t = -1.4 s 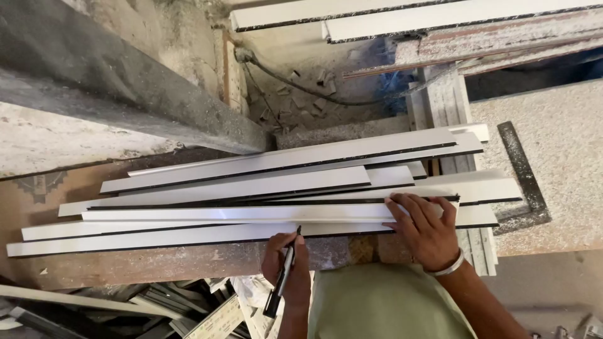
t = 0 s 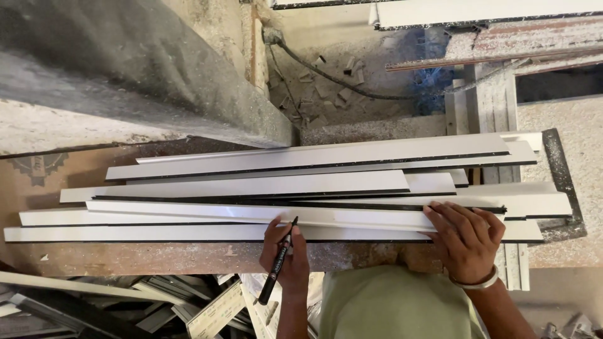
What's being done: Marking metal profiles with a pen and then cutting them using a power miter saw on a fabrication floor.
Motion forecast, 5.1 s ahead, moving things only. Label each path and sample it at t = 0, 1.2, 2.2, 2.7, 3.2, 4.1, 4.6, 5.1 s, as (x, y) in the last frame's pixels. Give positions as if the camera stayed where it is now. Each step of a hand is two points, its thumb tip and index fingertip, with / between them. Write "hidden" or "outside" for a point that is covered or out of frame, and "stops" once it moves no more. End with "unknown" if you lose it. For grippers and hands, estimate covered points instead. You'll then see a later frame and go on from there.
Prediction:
black marker pen: (278, 262) (285, 259) (305, 261) (307, 259) (308, 262) (304, 292) (291, 297) (267, 282)
white profile with black seal: (294, 215) (299, 215) (299, 214) (299, 213) (298, 214) (301, 267) (300, 264) (296, 263)
white profile with black seal: (348, 198) (348, 198) (348, 198) (348, 198) (348, 198) (348, 198) (348, 198) (298, 211)
left hand: (295, 228)/(295, 228) (300, 227)/(297, 228) (317, 228)/(313, 229) (319, 227)/(314, 227) (322, 230)/(320, 230) (322, 274)/(299, 261) (306, 277)/(286, 260) (276, 275)/(272, 250)
right hand: (426, 227)/(429, 208) (432, 224)/(430, 208) (432, 221)/(429, 206) (431, 221)/(429, 205) (435, 218)/(429, 207) (433, 268)/(434, 250) (427, 262)/(437, 245) (419, 218)/(433, 189)

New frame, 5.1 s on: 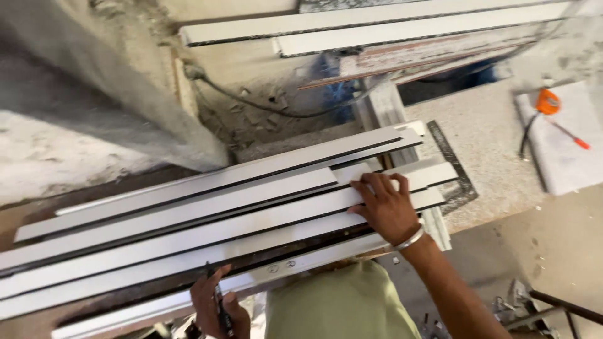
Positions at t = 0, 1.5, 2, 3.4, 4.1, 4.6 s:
black marker pen: (219, 303) (235, 299) (236, 295) (234, 310) (242, 315) (225, 315)
white profile with black seal: (247, 279) (260, 275) (260, 275) (260, 275) hidden hidden
white profile with black seal: (240, 223) (259, 253) (261, 251) (258, 255) (268, 281) (261, 284)
left hand: (227, 291)/(220, 271) (249, 262)/(244, 265) (249, 261)/(243, 261) (246, 274)/(239, 274) (242, 285)/(231, 278) (230, 283)/(225, 277)
right hand: (350, 210)/(355, 183) (362, 217)/(368, 225) (364, 217)/(367, 224) (361, 219)/(366, 223) (362, 265)/(373, 252) (343, 215)/(348, 190)

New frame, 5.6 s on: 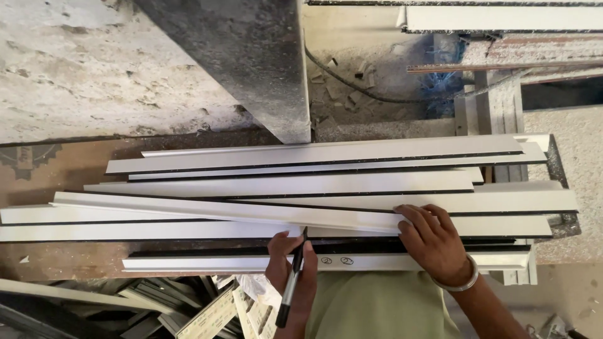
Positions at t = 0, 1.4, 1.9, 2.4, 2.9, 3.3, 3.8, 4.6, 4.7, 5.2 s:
black marker pen: (292, 279) (283, 248) (300, 254) (298, 251) (305, 249) (284, 268) (300, 279) (294, 272) (293, 268) (290, 273)
shorter white profile with black seal: (253, 211) (267, 209) (266, 209) (267, 211) (266, 213) (267, 219) (297, 262) (295, 262) (296, 262) (304, 267)
white profile with black seal: (316, 155) (316, 155) (316, 155) (316, 155) (316, 155) (316, 155) (316, 155) (311, 147) (313, 148) (328, 156)
left hand: (306, 244)/(297, 240) (301, 221)/(294, 218) (317, 225)/(313, 222) (318, 224)/(312, 222) (322, 222)/(316, 218) (285, 235)/(277, 224) (307, 255)/(293, 242) (302, 251)/(289, 239) (304, 250)/(291, 236) (298, 253)/(285, 239)
right hand: (401, 229)/(404, 225) (403, 228)/(403, 221) (402, 228)/(401, 222) (405, 228)/(403, 221) (405, 228)/(403, 220) (414, 232)/(415, 227) (438, 267)/(455, 250) (398, 161)/(410, 135) (399, 162)/(412, 134) (403, 174)/(406, 147)

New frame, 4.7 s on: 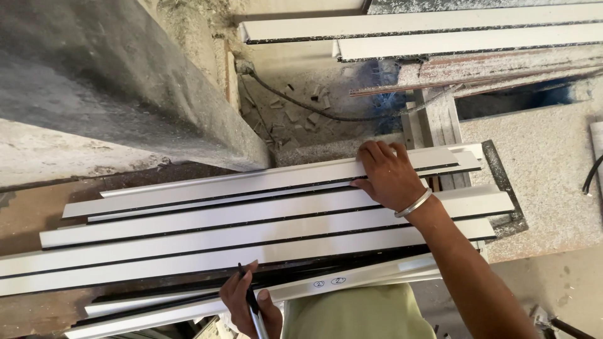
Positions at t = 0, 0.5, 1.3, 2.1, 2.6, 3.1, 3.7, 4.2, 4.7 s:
black marker pen: (253, 307) (248, 314) (256, 267) (266, 258) (268, 258) (284, 257) (288, 255) (262, 268) (246, 317)
shorter white profile with black seal: (267, 294) (277, 297) (285, 301) stops
white profile with black seal: (266, 181) (281, 186) (292, 218) (306, 215) (306, 215) (311, 212) (314, 212) (308, 214) (295, 281)
left hand: (263, 286)/(250, 273) (255, 292)/(243, 278) (275, 234)/(270, 232) (282, 227)/(279, 229) (282, 228)/(279, 229) (300, 228)/(296, 228) (305, 226)/(302, 226) (282, 236)/(274, 233) (250, 288)/(240, 278)
right hand: (353, 184)/(362, 156) (359, 194)/(360, 168) (376, 228)/(374, 225) (376, 224)/(378, 225) (378, 223)/(378, 225) (382, 223)/(381, 223) (381, 221)/(381, 222) (382, 223)/(381, 220) (383, 283)/(387, 268)

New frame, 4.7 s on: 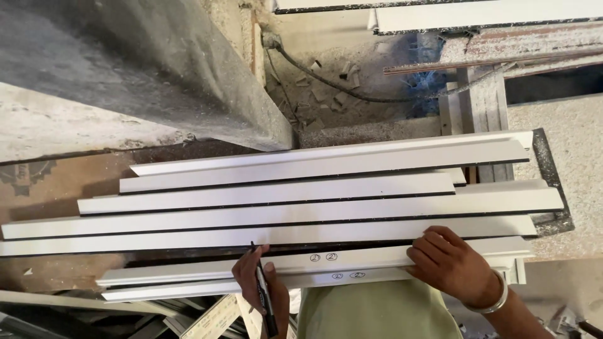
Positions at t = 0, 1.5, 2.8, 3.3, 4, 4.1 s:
black marker pen: (264, 290) (258, 271) (289, 244) (291, 244) (308, 246) (307, 245)
white profile with black seal: (315, 261) (327, 250) stops
white profile with black seal: (325, 167) (314, 176) (332, 208) stops
left hand: (268, 263)/(259, 252) (265, 248)/(257, 235) (303, 216)/(299, 215) (306, 217)/(300, 214) (325, 216)/(319, 214) (324, 216)/(318, 213)
right hand: (406, 270)/(412, 255) (381, 184)/(394, 162) (389, 225)/(403, 214) stops

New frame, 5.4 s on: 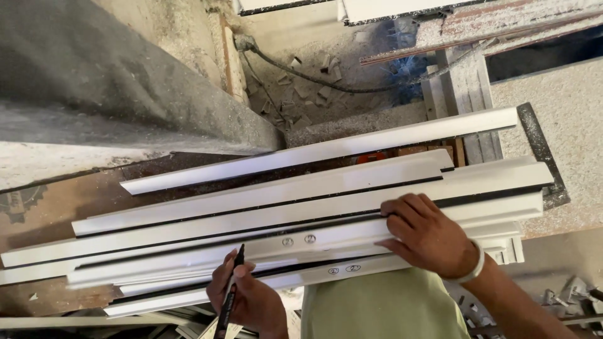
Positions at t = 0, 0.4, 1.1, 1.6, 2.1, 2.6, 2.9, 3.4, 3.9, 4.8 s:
black marker pen: (230, 294) (259, 291) (246, 283) (273, 261) (278, 255) (279, 254) (275, 258) (290, 255) (292, 255) (269, 285)
white profile with black seal: (307, 239) (321, 275) stops
white profile with black seal: (321, 151) (321, 151) (328, 164) (323, 217) (329, 213) (330, 211) (332, 212) (335, 211) (336, 210) (323, 254)
left hand: (237, 269)/(229, 264) (270, 258)/(265, 254) (260, 257)/(250, 254) (288, 231)/(282, 231) (290, 225)/(285, 224) (290, 224)/(282, 221) (291, 226)/(287, 226) (305, 225)/(298, 223) (307, 224)/(298, 221) (282, 253)/(278, 250)
right hand: (380, 244)/(394, 229) (383, 279)/(390, 249) (375, 164)/(372, 146) (381, 223)/(382, 206) (379, 221)/(382, 202) (380, 218)/(382, 201) (379, 218)/(382, 200) (378, 219)/(383, 201) (377, 217)/(383, 200) (367, 239)/(370, 220)

